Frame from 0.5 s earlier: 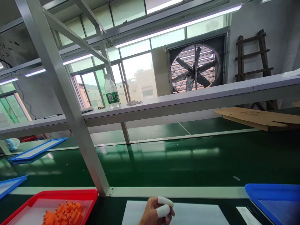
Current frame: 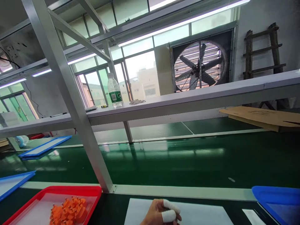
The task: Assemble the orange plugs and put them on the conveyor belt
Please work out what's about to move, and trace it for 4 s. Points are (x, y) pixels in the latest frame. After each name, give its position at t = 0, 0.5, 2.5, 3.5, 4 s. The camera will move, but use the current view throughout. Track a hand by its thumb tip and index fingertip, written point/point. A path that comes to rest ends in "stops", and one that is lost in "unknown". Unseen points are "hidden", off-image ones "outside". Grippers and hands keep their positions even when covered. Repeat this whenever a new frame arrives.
left hand: (176, 213)/(179, 213) (179, 217)/(181, 212) (183, 219)/(185, 218) (182, 216)/(185, 217) (182, 216)/(185, 216)

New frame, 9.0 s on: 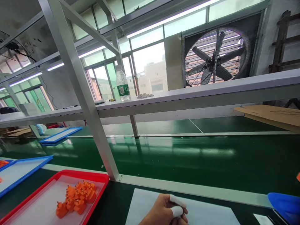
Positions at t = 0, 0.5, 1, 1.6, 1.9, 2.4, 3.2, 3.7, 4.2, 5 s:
orange plug: (298, 178) (298, 178) (298, 178) (298, 178) (298, 178) (298, 178) (298, 178) (298, 178) (298, 178) outside
left hand: (185, 210)/(188, 212) (183, 212)/(188, 214) (185, 211)/(188, 213) (185, 211)/(189, 213) (186, 211)/(189, 213) (186, 212)/(189, 213) (185, 208)/(187, 209) (187, 206)/(187, 206) (203, 175)/(198, 160) (171, 223)/(174, 210)

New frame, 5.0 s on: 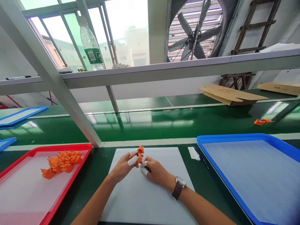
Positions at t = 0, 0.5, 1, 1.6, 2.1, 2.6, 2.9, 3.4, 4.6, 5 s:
orange plug: (140, 154) (137, 162) (141, 160) (145, 160) (142, 157) (142, 160) (123, 161) (48, 182) (60, 172) (60, 172)
left hand: (140, 159)/(143, 153) (137, 164)/(141, 159) (142, 166)/(144, 158) (142, 167)/(146, 160) (143, 164)/(142, 157) (144, 166)/(144, 158) (129, 166)/(127, 155) (55, 181)/(51, 179) (151, 158)/(155, 153) (151, 158)/(155, 154)
right hand: (144, 168)/(140, 169) (143, 162)/(144, 158) (146, 163)/(146, 159) (148, 164)/(146, 162) (151, 153)/(148, 159) (147, 163)/(145, 161) (148, 167)/(146, 165) (147, 169)/(145, 166) (151, 167)/(150, 168) (150, 168)/(147, 165)

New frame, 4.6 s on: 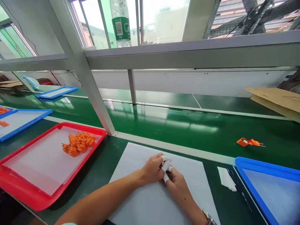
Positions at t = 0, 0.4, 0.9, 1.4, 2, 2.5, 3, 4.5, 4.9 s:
orange plug: (248, 142) (248, 142) (248, 142) (248, 142) (248, 142) (248, 142) (236, 137) (181, 170) (175, 167)
left hand: (167, 165)/(173, 161) (166, 165)/(172, 162) (166, 162)/(172, 161) (167, 158)/(170, 162) (171, 162)/(171, 159) (189, 140)/(189, 132) (198, 135)/(197, 130) (158, 170)/(162, 160) (158, 170)/(163, 164)
right hand: (165, 176)/(163, 177) (163, 176)/(160, 171) (162, 175)/(160, 175) (165, 170)/(162, 173) (176, 162)/(172, 158) (177, 163)/(175, 164) (176, 163)/(175, 164) (168, 169)/(166, 163) (167, 172)/(163, 167)

